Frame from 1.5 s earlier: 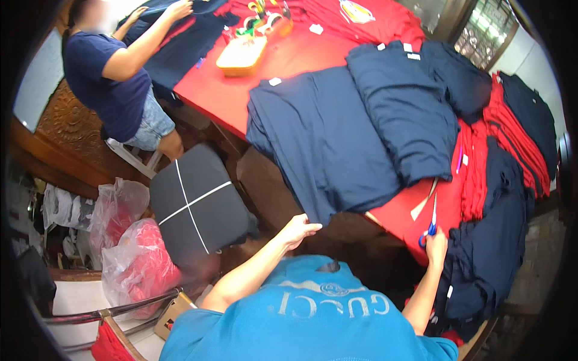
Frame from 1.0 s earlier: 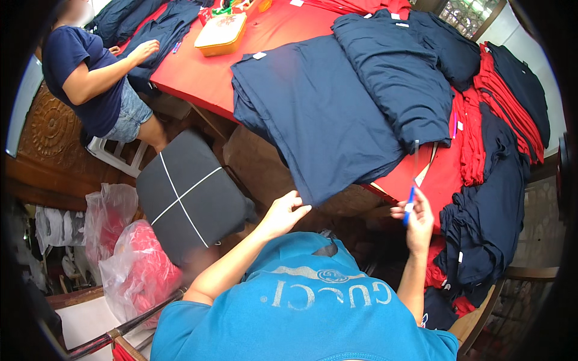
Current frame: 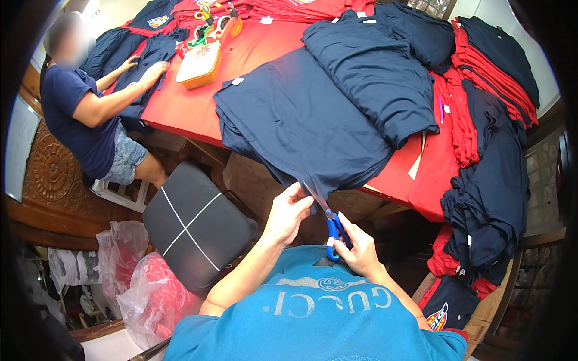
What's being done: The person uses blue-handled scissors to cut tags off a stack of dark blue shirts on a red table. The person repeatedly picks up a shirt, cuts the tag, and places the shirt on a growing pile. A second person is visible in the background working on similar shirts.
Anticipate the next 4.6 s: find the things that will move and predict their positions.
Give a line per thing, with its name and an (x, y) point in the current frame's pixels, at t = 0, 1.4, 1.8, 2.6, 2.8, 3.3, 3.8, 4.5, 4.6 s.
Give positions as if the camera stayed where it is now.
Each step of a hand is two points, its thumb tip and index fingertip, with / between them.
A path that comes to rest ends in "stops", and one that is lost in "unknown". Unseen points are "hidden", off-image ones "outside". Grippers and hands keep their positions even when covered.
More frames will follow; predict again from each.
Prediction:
blue-handled scissors: (331, 217) (321, 204) (314, 196) (322, 190) (298, 216) (479, 113) (405, 178) (329, 205) (298, 223)
dark blue shirt: (303, 122) (300, 118) (298, 117) (299, 122) (298, 120) (384, 74) (374, 83) stops
left hand: (312, 197)/(315, 182) (297, 183)/(296, 168) (295, 181)/(295, 164) (318, 215)/(317, 211) (300, 220)/(305, 217) (285, 168)/(274, 168) (301, 198)/(292, 194) (298, 211)/(292, 211) (296, 211)/(292, 213)
right hand: (334, 241)/(342, 213) (328, 226)/(328, 205) (321, 218)/(321, 197) (325, 216)/(324, 182) (319, 226)/(301, 201) (466, 108)/(469, 105) (399, 194)/(404, 177) (337, 225)/(331, 198) (321, 228)/(302, 209)

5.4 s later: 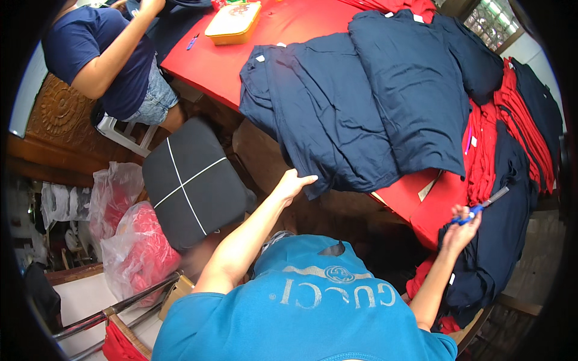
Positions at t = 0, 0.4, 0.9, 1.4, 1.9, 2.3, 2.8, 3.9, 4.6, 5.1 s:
blue-handled scissors: (477, 208) (362, 200) (345, 212) (346, 216) (346, 211) (342, 206) (339, 197) (329, 176) (329, 167) (330, 155)
dark blue shirt: (327, 117) (329, 125) (330, 120) (337, 117) (336, 114) (335, 112) (334, 110) (333, 102) (331, 99) (330, 93)
left hand: (314, 177)/(312, 170) (303, 194)/(292, 183) (297, 177)/(299, 180) (324, 185)/(327, 175) (330, 185)/(332, 174) (331, 189)/(333, 172) (326, 178)/(330, 161) (317, 160)/(323, 144) (309, 139)/(312, 124) (314, 128)/(316, 113)
right hand: (466, 206)/(475, 203) (358, 221)/(365, 196) (345, 238)/(354, 209) (345, 244)/(358, 215) (348, 235)/(354, 210) (347, 228)/(353, 204) (344, 219)/(350, 194) (329, 199)/(339, 174) (333, 187)/(334, 168) (334, 176)/(335, 158)

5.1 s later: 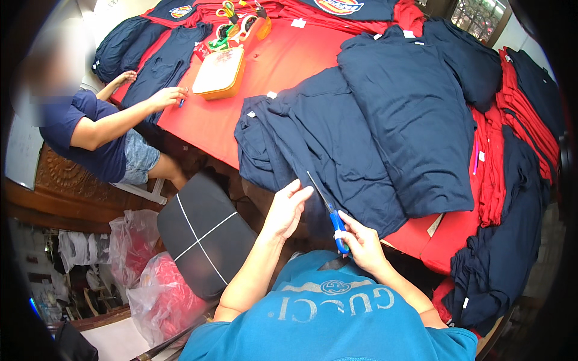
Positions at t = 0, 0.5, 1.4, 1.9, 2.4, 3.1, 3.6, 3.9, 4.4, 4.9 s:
blue-handled scissors: (333, 214) (324, 206) (315, 187) (314, 181) (308, 172) (306, 168) (306, 166) (320, 170) (457, 221) (457, 226)
left hand: (313, 193)/(314, 175) (304, 187)/(302, 166) (312, 191)/(297, 155) (299, 173)/(294, 149) (293, 167)/(287, 144) (279, 151)/(275, 135) (286, 155)/(279, 134) (247, 151)/(235, 131) (289, 174)/(262, 154) (335, 211)/(335, 204)
right hand: (339, 236)/(339, 215) (331, 229)/(331, 206) (325, 209)/(323, 184) (325, 204)/(322, 177) (322, 196)/(317, 172) (320, 190)/(315, 166) (319, 187)/(313, 163) (335, 189)/(323, 171) (448, 236)/(458, 223) (453, 238)/(462, 229)

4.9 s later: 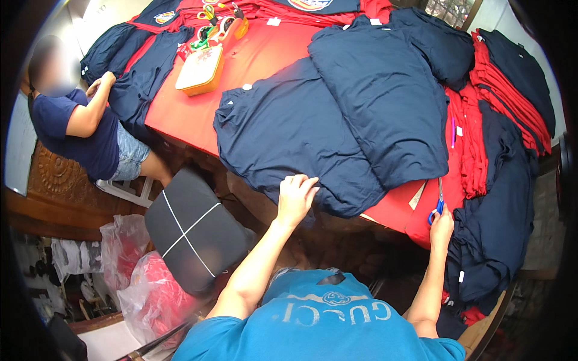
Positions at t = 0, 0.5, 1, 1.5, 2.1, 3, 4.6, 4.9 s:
blue-handled scissors: (441, 202) (440, 195) (438, 207) (438, 207) (455, 216) (348, 244) (381, 232) (341, 237)
dark blue shirt: (298, 140) (297, 143) (289, 142) (387, 100) (387, 100) (387, 100) hidden hidden
dark blue shirt: hidden hidden hidden (306, 142) (306, 154) (306, 161) (381, 100) (381, 100)
dark blue shirt: hidden hidden hidden hidden hidden hidden (289, 167) (280, 175)
left hand: (312, 190)/(312, 182) (314, 221)/(309, 216) (260, 246)/(263, 241) (296, 205)/(290, 200) (251, 199)/(261, 193) (295, 226)/(299, 231) (293, 254)/(289, 250) (272, 236)/(275, 239)
right hand: (439, 213)/(447, 204) (418, 210)/(422, 203) (288, 204)/(285, 200) (461, 186)/(462, 181) (453, 219)/(453, 212) (353, 261)/(351, 237) (383, 237)/(389, 214) (347, 255)/(344, 232)

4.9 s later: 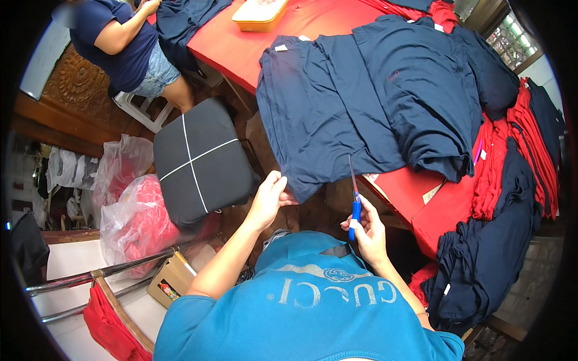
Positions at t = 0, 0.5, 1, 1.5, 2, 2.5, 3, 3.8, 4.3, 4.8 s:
blue-handled scissors: (357, 199) (323, 210) (307, 216) (347, 200) (377, 173) (370, 143) (507, 170) (303, 189) (295, 203) (508, 182)
dark blue shirt: (318, 117) (323, 113) (333, 110) (327, 117) (338, 104) (337, 98) (421, 85) (420, 86) (420, 86) hidden
dark blue shirt: hidden hidden hidden hidden hidden hidden (327, 102) (320, 112) (330, 119) (433, 92)
left hand: (286, 179)/(288, 184) (313, 194)/(314, 191) (295, 136)/(296, 133) (253, 67)/(253, 67) (362, 78)/(367, 69) (315, 44)/(313, 45) (291, 124)/(287, 127) (289, 171)/(288, 173) (286, 109)/(293, 108) (422, 9)/outside
right hand: (353, 223)/(358, 199) (337, 226)/(332, 201) (320, 233)/(310, 204) (344, 222)/(344, 197) (366, 198)/(368, 173) (364, 168)/(356, 151) (500, 170)/(505, 168) (310, 214)/(313, 184) (310, 222)/(301, 197) (496, 179)/(505, 179)

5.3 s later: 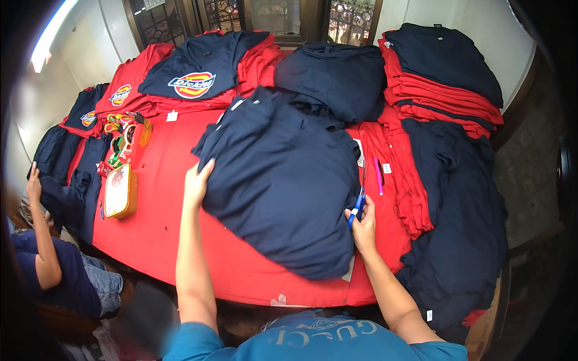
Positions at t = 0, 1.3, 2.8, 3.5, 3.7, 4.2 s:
blue-handled scissors: (362, 195) (350, 171) stops
stack of dark blue shirts: (282, 185) (234, 238) (246, 250) (241, 248) (241, 253) (232, 232)
left hand: (212, 161)/(214, 161) (156, 216)/(151, 224) (216, 311)/(241, 301) (205, 309)/(234, 297) (184, 313)/(215, 293) (154, 263)/(183, 242)
right hand: (344, 211)/(363, 195) (254, 184)/(266, 167) (292, 269)/(285, 263) (315, 235)/(303, 234) (307, 252)/(296, 247) (294, 248)/(285, 223)

